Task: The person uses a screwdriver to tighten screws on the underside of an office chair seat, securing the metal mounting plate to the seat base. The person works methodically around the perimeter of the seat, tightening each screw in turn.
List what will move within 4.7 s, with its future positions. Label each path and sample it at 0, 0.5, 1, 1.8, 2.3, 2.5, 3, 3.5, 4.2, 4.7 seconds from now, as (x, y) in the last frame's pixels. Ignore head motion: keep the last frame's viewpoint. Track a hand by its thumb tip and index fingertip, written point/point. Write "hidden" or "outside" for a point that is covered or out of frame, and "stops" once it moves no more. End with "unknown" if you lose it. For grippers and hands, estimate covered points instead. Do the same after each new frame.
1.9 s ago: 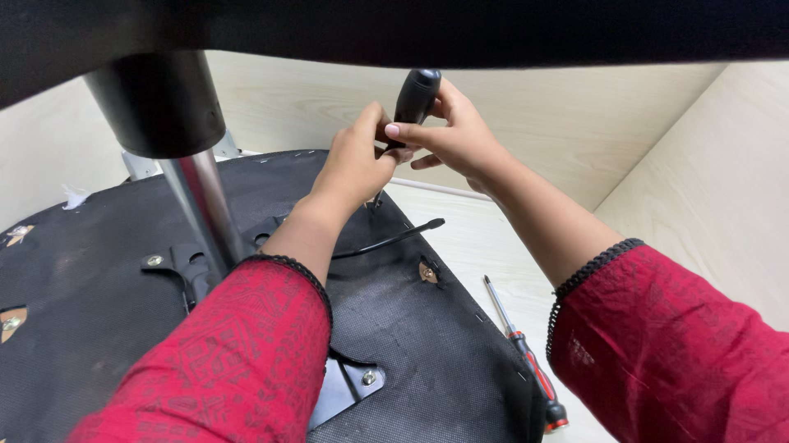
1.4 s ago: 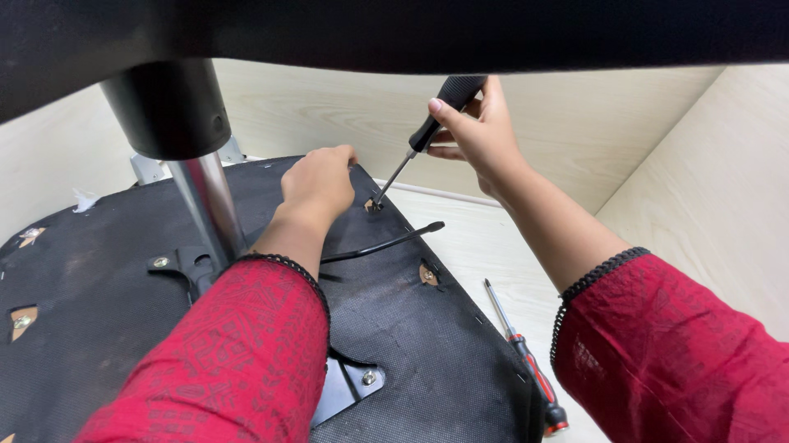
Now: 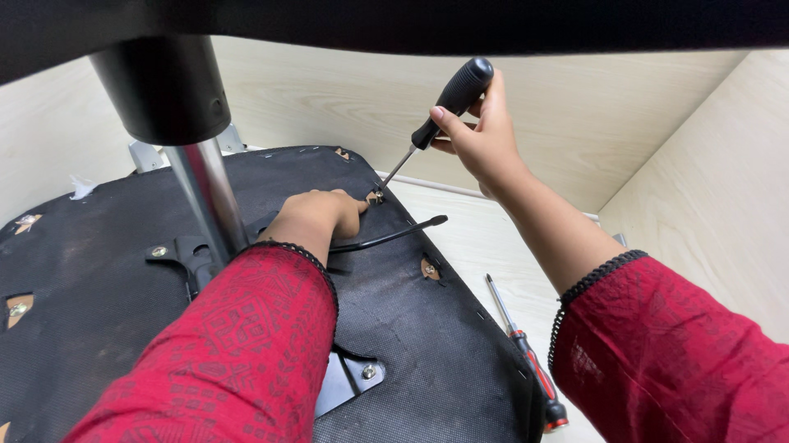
black-handled screwdriver: (428, 130) (425, 132) (416, 131) (404, 122) (408, 126) (405, 128) stops
right hand: (437, 112)/(464, 81) (432, 116)/(459, 75) (419, 117)/(442, 71) (404, 110)/(421, 77) (403, 109)/(426, 83) (392, 115)/(424, 88) (401, 100)/(411, 77) (387, 126)/(402, 102) (394, 113)/(409, 73) (393, 123)/(417, 76)

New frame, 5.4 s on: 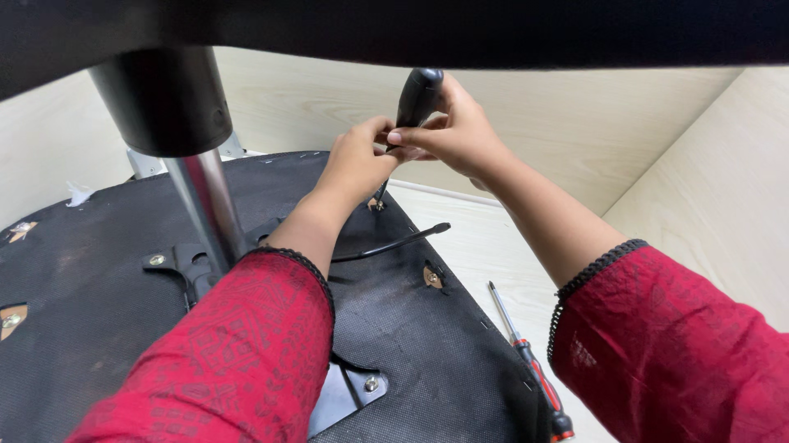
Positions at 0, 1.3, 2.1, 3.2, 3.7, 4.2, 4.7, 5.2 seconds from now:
black-handled screwdriver: (402, 135) (424, 144) (490, 314) outside (519, 405) (504, 382) (525, 392) (524, 399)
black office chair: (231, 273) (231, 273) (263, 306) (231, 298) (251, 292) (243, 362) (263, 399) (232, 419)
small metal screw: (377, 204) (380, 209) (449, 322) stops
left hand: (417, 151)/(401, 138) (405, 152)/(394, 130) (257, 212)/(140, 170) (218, 211)/(206, 162) (268, 205)/(187, 136) (330, 155)/(279, 145) (398, 187)/(354, 170) (404, 209)/(363, 189)
right hand: (394, 139)/(413, 88) (407, 140)/(433, 131) (499, 257)/(482, 294) (452, 363)/(452, 420) (499, 327)/(500, 341) (488, 300)/(469, 338) (515, 306)/(489, 349) (511, 307)/(495, 358)

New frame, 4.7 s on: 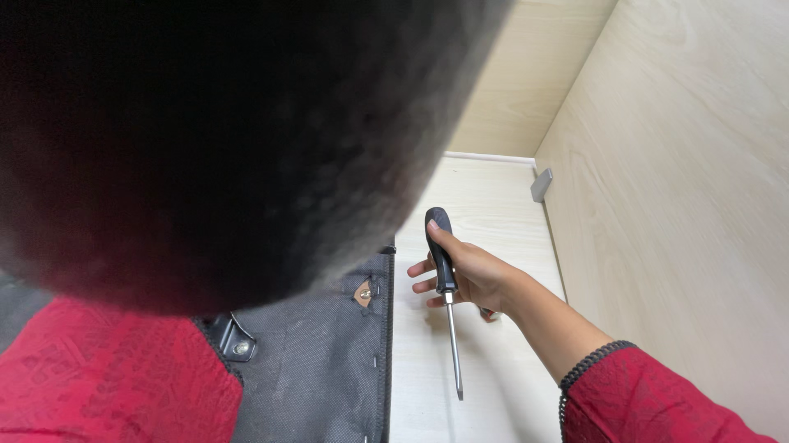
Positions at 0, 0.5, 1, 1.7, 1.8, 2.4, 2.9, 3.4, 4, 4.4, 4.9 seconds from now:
black-handled screwdriver: (446, 287) (444, 290) (429, 268) (413, 216) (406, 219) (415, 217) (427, 199) (426, 202) (431, 183) (423, 168) (418, 168)
black office chair: (234, 326) (209, 343) (209, 277) (183, 350) (185, 352) (198, 286) (193, 280) (188, 255) (198, 263) (197, 253) (197, 253)
left hand: (322, 133)/(280, 122) (330, 152)/(291, 139) (330, 170)/(294, 156) (334, 214)/(301, 197) (336, 213)/(304, 195) (365, 220)/(356, 228) (312, 265)/(198, 236) (302, 263)/(219, 220) (317, 271)/(250, 212) (349, 261)/(359, 242) (365, 271)/(375, 246)
right hand: (432, 222)/(419, 261) (429, 223)/(421, 265) (428, 203)/(415, 238) (429, 156)/(419, 193) (419, 161)/(407, 198) (432, 154)/(414, 185) (446, 151)/(437, 168) (445, 152)/(435, 170) (441, 133)/(437, 149) (425, 125)/(427, 131) (413, 128)/(417, 127)

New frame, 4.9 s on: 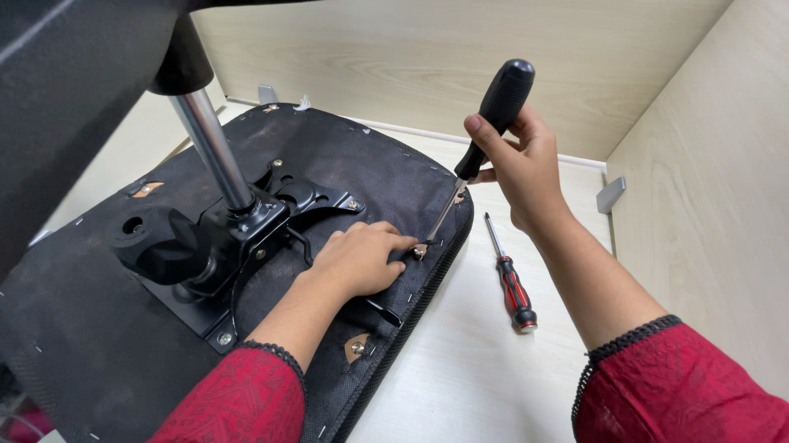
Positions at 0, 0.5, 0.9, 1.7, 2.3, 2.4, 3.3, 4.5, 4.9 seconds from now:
black-handled screwdriver: (470, 164) (460, 172) (450, 176) (432, 183) (428, 173) (423, 172) (416, 181) stops
small metal screw: (419, 252) (419, 252) (419, 252) (408, 256) (399, 256) (389, 260) (392, 262) (378, 256) (377, 257)
left hand: (400, 267)/(416, 243) (397, 267)/(412, 249) (399, 270)/(412, 248) (408, 259)/(409, 234) (431, 188)/(423, 160) (429, 188)/(421, 159) (429, 199)/(415, 176) stops
right hand: (468, 118)/(476, 117) (454, 130)/(468, 124) (441, 139)/(459, 129) (399, 159)/(435, 143) (401, 168)/(416, 113) (417, 149)/(412, 85) (399, 164)/(398, 115) (429, 162)/(406, 108) (434, 162)/(408, 107)

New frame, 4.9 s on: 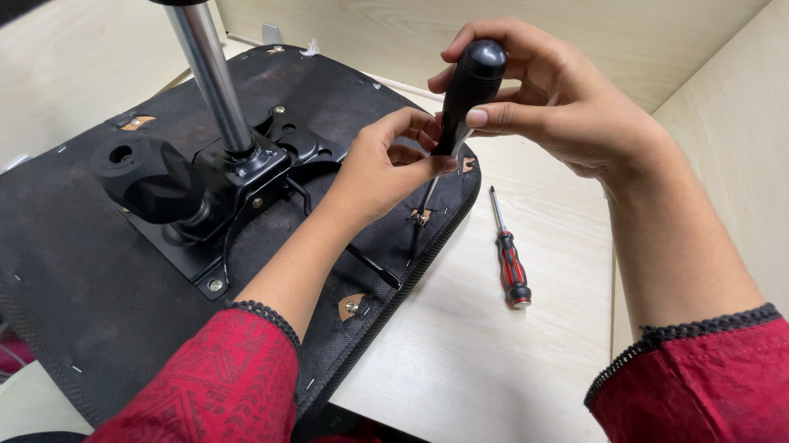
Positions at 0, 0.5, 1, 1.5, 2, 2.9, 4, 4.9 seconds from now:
right hand: (474, 123)/(456, 55) (472, 119)/(453, 53) (476, 118)/(456, 53) (473, 128)/(456, 60) (476, 117)/(451, 48) (449, 148)/(443, 83) (443, 152)/(450, 78) (451, 130)/(463, 54)

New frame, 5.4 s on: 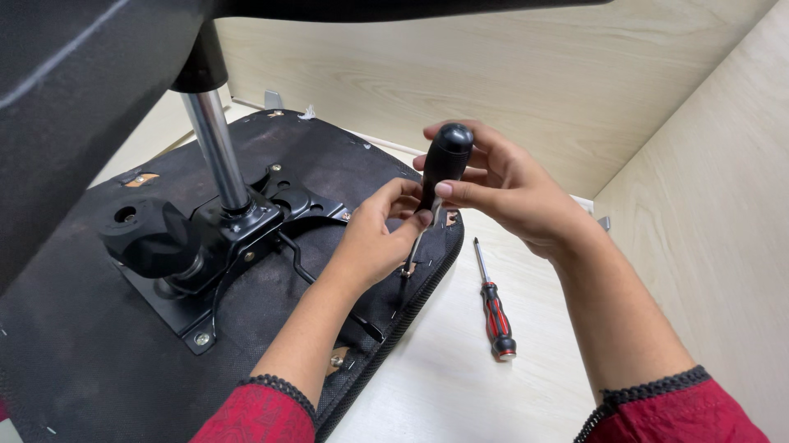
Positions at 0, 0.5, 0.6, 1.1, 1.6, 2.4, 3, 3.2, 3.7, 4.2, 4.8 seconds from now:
left hand: (436, 214)/(431, 197) (442, 216)/(439, 198) (438, 210)/(436, 190) (448, 221)/(439, 204) (454, 232)/(434, 207) (455, 232)/(447, 215) (438, 219)/(438, 201) (447, 232)/(439, 208) (444, 228)/(434, 203) (435, 214)/(432, 198) (439, 223)/(426, 205)
right hand: (435, 192)/(432, 131) (451, 184)/(444, 112) (448, 177)/(449, 114) (426, 185)/(442, 129) (413, 192)/(447, 153) (420, 198)/(452, 163) (429, 199)/(449, 143) (416, 194)/(442, 154) (428, 190)/(453, 137) (442, 180)/(450, 127) (429, 188)/(431, 115)

